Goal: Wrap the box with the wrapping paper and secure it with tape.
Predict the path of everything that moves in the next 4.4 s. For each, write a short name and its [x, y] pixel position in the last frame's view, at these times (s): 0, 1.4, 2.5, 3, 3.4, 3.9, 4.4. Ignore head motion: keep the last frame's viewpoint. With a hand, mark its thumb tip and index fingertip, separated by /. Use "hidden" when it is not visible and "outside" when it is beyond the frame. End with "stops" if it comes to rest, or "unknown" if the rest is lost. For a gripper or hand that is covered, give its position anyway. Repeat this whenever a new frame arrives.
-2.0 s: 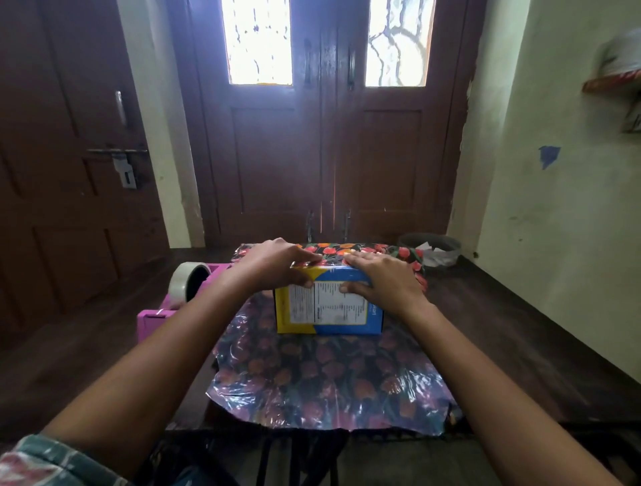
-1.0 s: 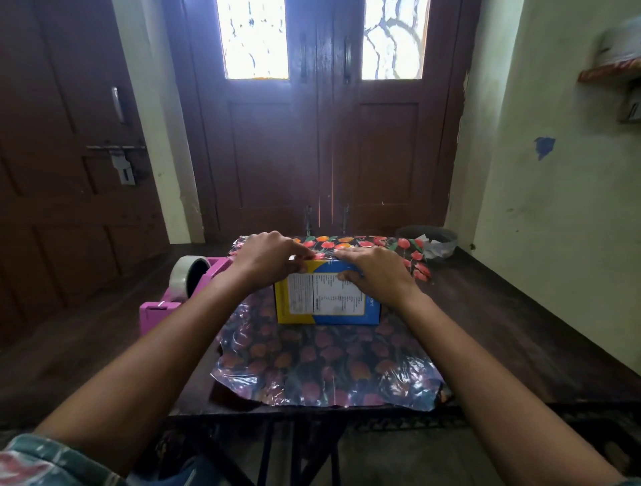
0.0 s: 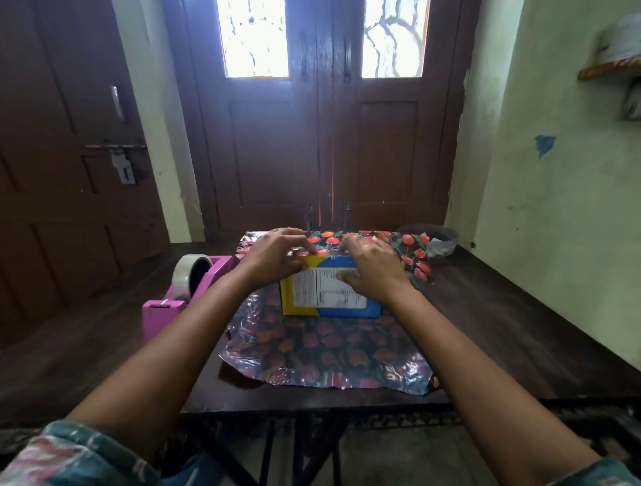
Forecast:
tulip-print wrapping paper: [330, 329] [329, 343] [327, 336] stops
piece of clear tape: hidden hidden hidden hidden hidden [165, 280] [151, 322]
left hand: [304, 264]/[315, 250] [298, 263]/[306, 242] [296, 263]/[303, 246] [152, 280]/[145, 292] [177, 299]/[171, 302] [161, 267]/[166, 278] [152, 320]/[151, 329]
right hand: [336, 271]/[342, 245] [335, 277]/[329, 244] stops

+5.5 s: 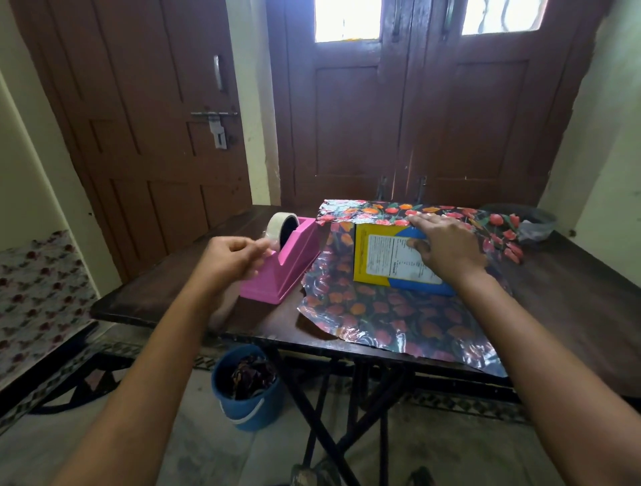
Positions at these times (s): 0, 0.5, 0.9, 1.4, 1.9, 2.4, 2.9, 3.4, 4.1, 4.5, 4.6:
piece of clear tape: [271, 241] [404, 222] [404, 224] [401, 224] [404, 223] [402, 224] hidden hidden hidden hidden hidden
left hand: [270, 240]/[273, 255] [403, 216]/[408, 230] [406, 215]/[405, 236] [401, 249]/[380, 263] [403, 231]/[404, 225] [395, 238]/[395, 207] [371, 217]/[371, 211] [351, 222]/[351, 210] [266, 246]/[265, 250] [257, 230]/[258, 239] [252, 238]/[251, 245]
right hand: [410, 239]/[409, 211] [413, 233]/[409, 208] [414, 232]/[410, 207] [411, 235]/[409, 207] [413, 233]/[410, 207] [410, 235]/[411, 202] [410, 209]/[422, 186] [374, 248]/[376, 210] [372, 251]/[378, 215] [372, 250]/[376, 210] [372, 249]/[376, 210]

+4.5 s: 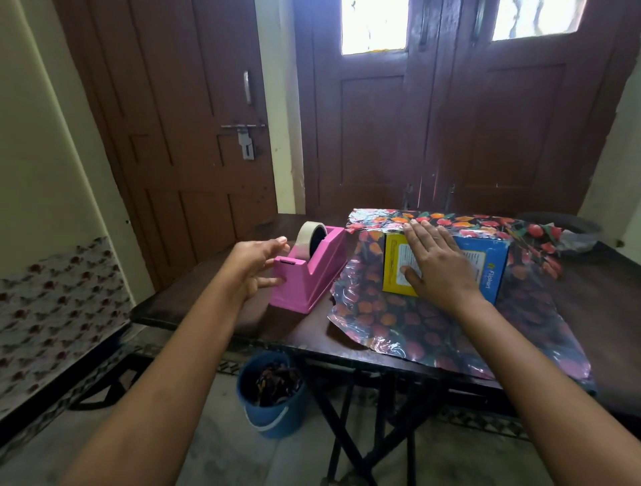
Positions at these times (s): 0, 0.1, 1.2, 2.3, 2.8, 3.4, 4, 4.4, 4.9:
piece of clear tape: [288, 246] [286, 251] [281, 273] [395, 231] [395, 231] [400, 231] hidden hidden hidden
left hand: [288, 240]/[289, 248] [283, 248]/[282, 255] [282, 269]/[283, 279] [396, 223]/[363, 212] [395, 233]/[395, 226] [406, 239]/[405, 223] [405, 234]/[405, 225] [344, 227]/[346, 226] [290, 252]/[283, 269]
right hand: [402, 260]/[407, 221] [402, 260]/[407, 220] [401, 260]/[406, 220] [403, 258]/[406, 217] [402, 260]/[408, 216] [401, 260]/[409, 215] [485, 265]/[478, 232] [483, 269]/[481, 229] [482, 267]/[480, 227]

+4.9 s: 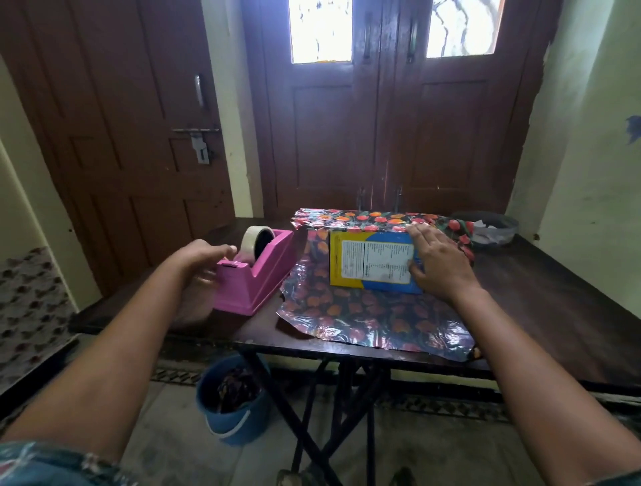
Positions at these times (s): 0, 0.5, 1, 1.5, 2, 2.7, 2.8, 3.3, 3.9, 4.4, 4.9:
tulip-print wrapping paper: [378, 301] [378, 301] [377, 301] [377, 302] [376, 302] [384, 297] [383, 297] [393, 300] [380, 296] [380, 297] [387, 295]
piece of clear tape: hidden [238, 246] [228, 265] [228, 276] [236, 253] [404, 223] [406, 225] [406, 231] [410, 230] [407, 231] hidden
left hand: [237, 252]/[230, 269] [241, 245]/[242, 250] [225, 268]/[224, 273] [225, 276]/[226, 283] [237, 259]/[239, 265] [403, 218]/[405, 231] [404, 218]/[405, 232] [405, 227]/[408, 243] [410, 231]/[408, 227] [393, 238]/[381, 207] [387, 234]/[376, 217]
right hand: [412, 259]/[409, 223] [411, 260]/[409, 225] [411, 259]/[410, 225] [411, 259]/[409, 224] [409, 260]/[409, 224] [414, 252]/[419, 223] [421, 257]/[422, 226] [429, 260]/[424, 227] [430, 261]/[421, 228] [430, 262]/[423, 226] [363, 309]/[372, 315]

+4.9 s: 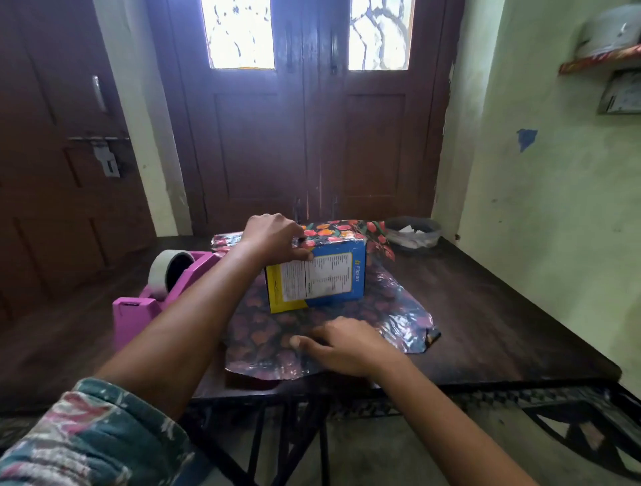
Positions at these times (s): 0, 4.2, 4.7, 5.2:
tulip-print wrapping paper: [320, 316] hidden hidden [319, 276]

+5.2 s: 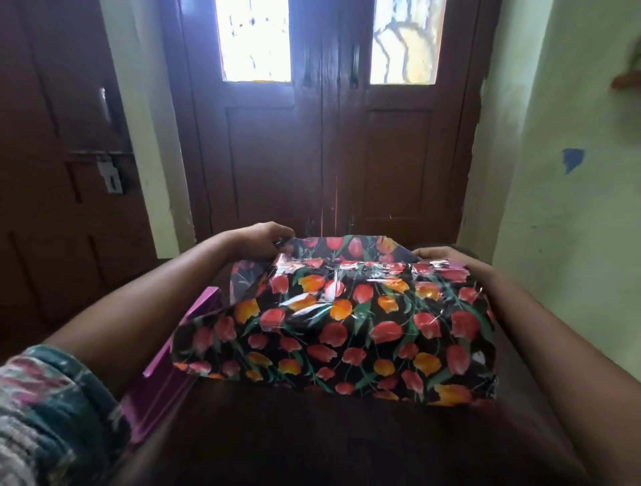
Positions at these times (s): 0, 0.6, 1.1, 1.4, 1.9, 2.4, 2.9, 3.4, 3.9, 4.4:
tulip-print wrapping paper: [340, 321] [335, 316] [338, 322] [339, 334] [345, 354] [342, 360] [335, 333] stops
left hand: [286, 255]/[284, 254] [291, 254]/[297, 256] [295, 253]/[306, 252] [308, 278]/[315, 270] [327, 310]/[321, 284] [323, 319]/[325, 273] [287, 334]/[301, 305] [311, 297]/[315, 296] [327, 264]/[331, 265] [318, 312]/[324, 303]
right hand: [415, 269]/[401, 265] [376, 270]/[397, 279] [378, 275]/[406, 276] [377, 282]/[385, 274] [380, 335]/[380, 258] [390, 395]/[375, 265] [366, 399]/[372, 302] [363, 341]/[353, 307] [347, 353]/[354, 300] [352, 352]/[354, 303]

